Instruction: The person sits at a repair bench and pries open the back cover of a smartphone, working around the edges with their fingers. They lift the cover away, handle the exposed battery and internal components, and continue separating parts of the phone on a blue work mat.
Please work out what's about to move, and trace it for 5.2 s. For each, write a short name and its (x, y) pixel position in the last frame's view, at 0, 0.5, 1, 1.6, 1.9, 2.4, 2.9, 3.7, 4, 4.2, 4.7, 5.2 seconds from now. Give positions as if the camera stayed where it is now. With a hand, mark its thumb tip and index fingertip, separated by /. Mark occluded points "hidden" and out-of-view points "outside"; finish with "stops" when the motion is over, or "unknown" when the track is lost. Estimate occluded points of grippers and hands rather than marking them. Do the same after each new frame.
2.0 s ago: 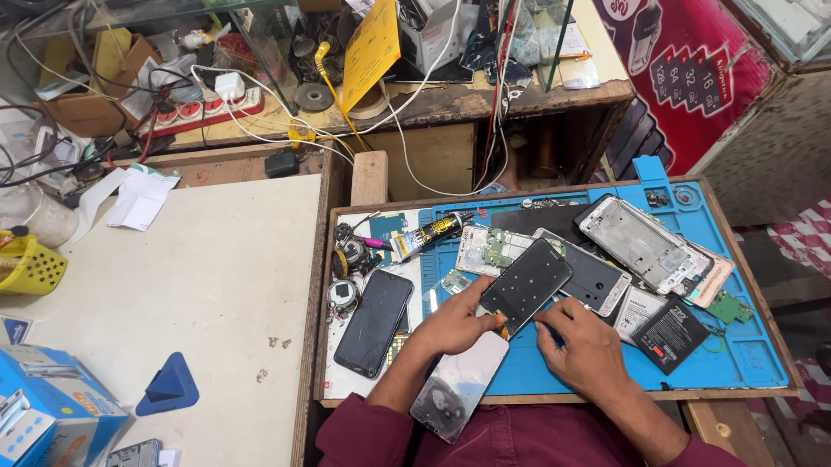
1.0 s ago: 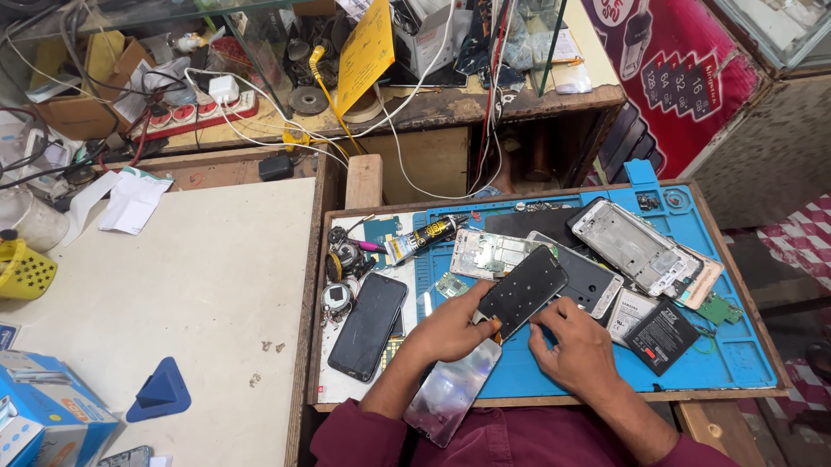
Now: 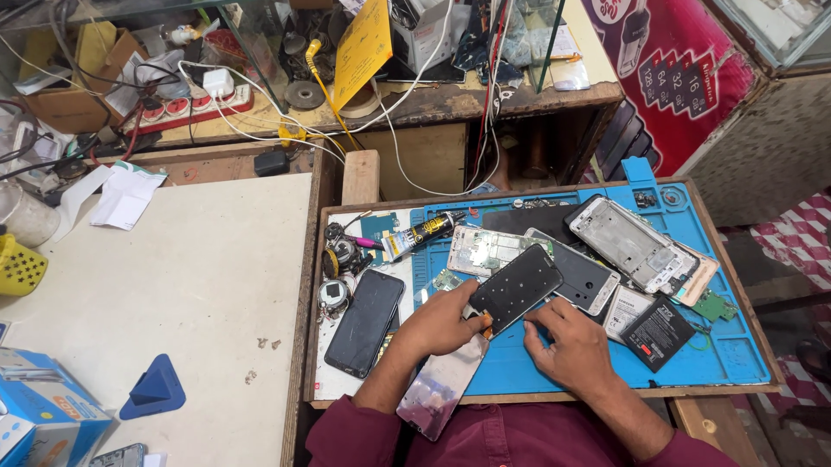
right hand: (527, 326)/(529, 315) (528, 329)/(529, 320) (532, 328)/(532, 322) (537, 347)/(531, 334) (531, 339)/(527, 328) (527, 326)/(522, 315) (535, 311)/(534, 301) (556, 291)/(559, 283) (556, 293)/(559, 288) (556, 294)/(559, 290) (542, 305)/(546, 302) (564, 286)/(567, 281)

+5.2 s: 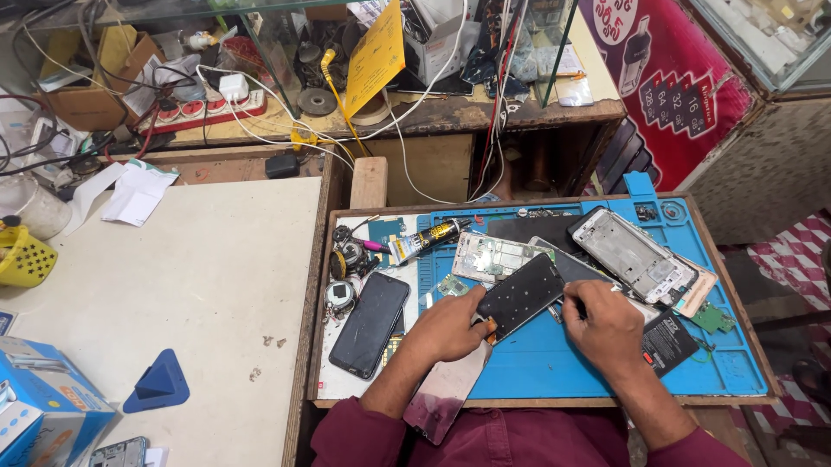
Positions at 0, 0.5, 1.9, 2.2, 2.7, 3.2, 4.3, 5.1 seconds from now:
opened black smartphone with attached silver panel: (518, 297) (518, 299) (519, 305) (489, 308) (499, 307) (516, 299) (514, 310) (519, 308)
left hand: (492, 326)/(482, 304) (491, 327)/(479, 307) (492, 334)/(479, 311) (478, 335)/(467, 309) (481, 333)/(467, 295) (491, 327)/(480, 298) (489, 338)/(482, 317) (493, 339)/(482, 326)
right hand: (567, 295)/(570, 291) (560, 306)/(564, 302) (578, 301)/(577, 296) (569, 307)/(564, 298) (569, 311)/(566, 298) (568, 301)/(570, 292) (587, 303)/(585, 295) (576, 298)/(578, 289)

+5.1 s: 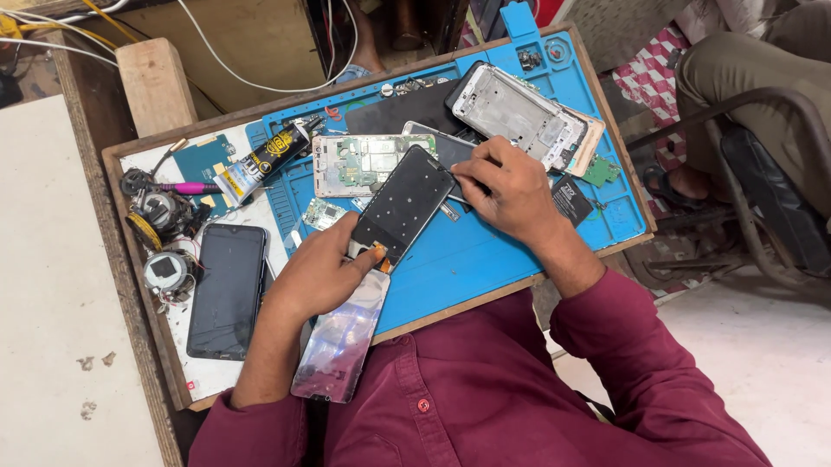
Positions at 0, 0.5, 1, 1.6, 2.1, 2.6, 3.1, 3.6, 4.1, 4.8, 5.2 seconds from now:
opened black smartphone with attached silver panel: (401, 208) (401, 208) (401, 207) (406, 209) (408, 204) (395, 197) (392, 195) (394, 195) (398, 201) (383, 211) (375, 211)
left hand: (380, 252)/(365, 239) (381, 253)/(365, 241) (381, 250)/(366, 236) (383, 250)/(366, 236) (382, 244)/(364, 210) (377, 237)/(360, 221) (373, 236)/(362, 218) (380, 233)/(362, 227) (383, 236)/(361, 228) (372, 241)/(344, 213) (379, 234)/(370, 211)
right hand: (460, 180)/(459, 169) (459, 180)/(458, 171) (462, 190)/(461, 179) (469, 191)/(469, 185) (463, 194)/(465, 186) (454, 181)/(451, 167) (449, 180)/(448, 166) (449, 180)/(449, 167) (448, 177)/(445, 163) (451, 198)/(453, 182) (449, 200)/(453, 185)

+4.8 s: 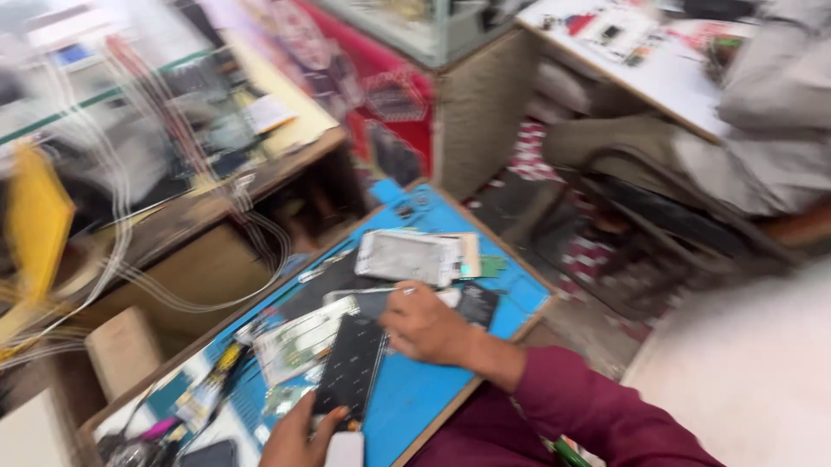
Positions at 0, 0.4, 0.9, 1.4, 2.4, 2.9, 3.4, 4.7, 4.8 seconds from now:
opened black smartphone with attached silver panel: (349, 371) (342, 374) (355, 368) (356, 368) (355, 366) (355, 358) (355, 354) (344, 352) (344, 352)
left hand: (347, 404)/(315, 388) (351, 394)/(338, 375) (348, 406)/(334, 405) (351, 408)/(332, 409) (351, 407)/(332, 407) (349, 396)/(328, 383) (350, 396)/(330, 394) (351, 404)/(322, 391) (347, 403)/(322, 391)
right hand: (393, 338)/(387, 325) (391, 341)/(388, 328) (395, 316)/(390, 310) (387, 323)/(382, 318) (396, 327)/(392, 323) (390, 322)/(387, 317) (384, 356)/(384, 350) (371, 398)/(366, 391) (370, 398)/(365, 391)

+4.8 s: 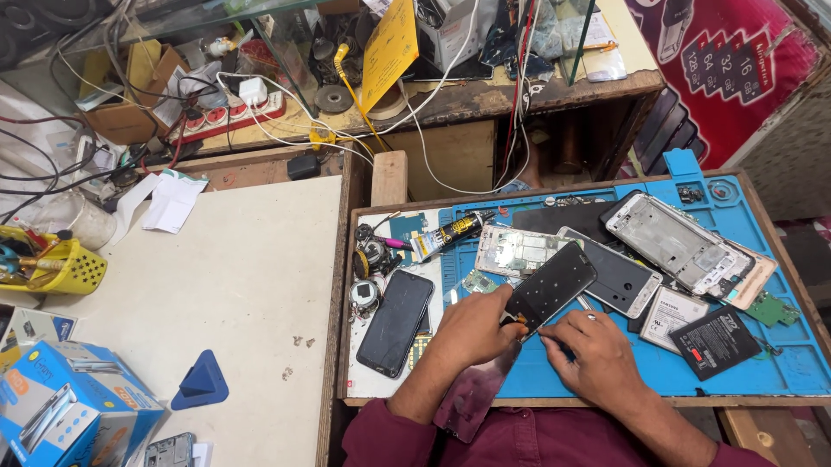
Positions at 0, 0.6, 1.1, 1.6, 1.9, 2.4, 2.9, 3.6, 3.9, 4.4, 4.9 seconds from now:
right hand: (545, 343)/(545, 333) (553, 345)/(555, 335) (555, 342)/(554, 334) (560, 337)/(557, 327) (560, 337)/(561, 328) (560, 338)/(562, 329) (536, 361)/(540, 353) (568, 330)/(572, 324) (568, 331)/(576, 327) (536, 361)/(542, 354) (579, 322)/(585, 316)

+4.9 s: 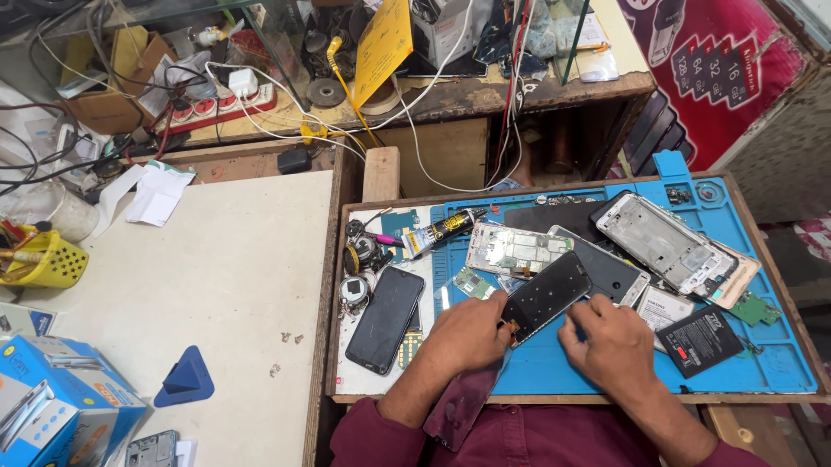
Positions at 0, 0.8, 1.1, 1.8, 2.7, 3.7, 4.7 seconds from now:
opened black smartphone with attached silver panel: (543, 297) (540, 296) (541, 295) (540, 296) (542, 295) (542, 297) (553, 263)
left hand: (508, 330)/(497, 312) (506, 328)/(495, 309) (504, 328)/(492, 309) (505, 328)/(494, 310) (507, 328)/(495, 308) (505, 330)/(494, 311) (523, 305)/(526, 280)
right hand: (567, 320)/(573, 315) (531, 353)/(534, 345) (531, 352)/(535, 344) (531, 352)/(536, 345) (531, 352)/(536, 345) (531, 352)/(535, 348) (569, 317)/(567, 307)

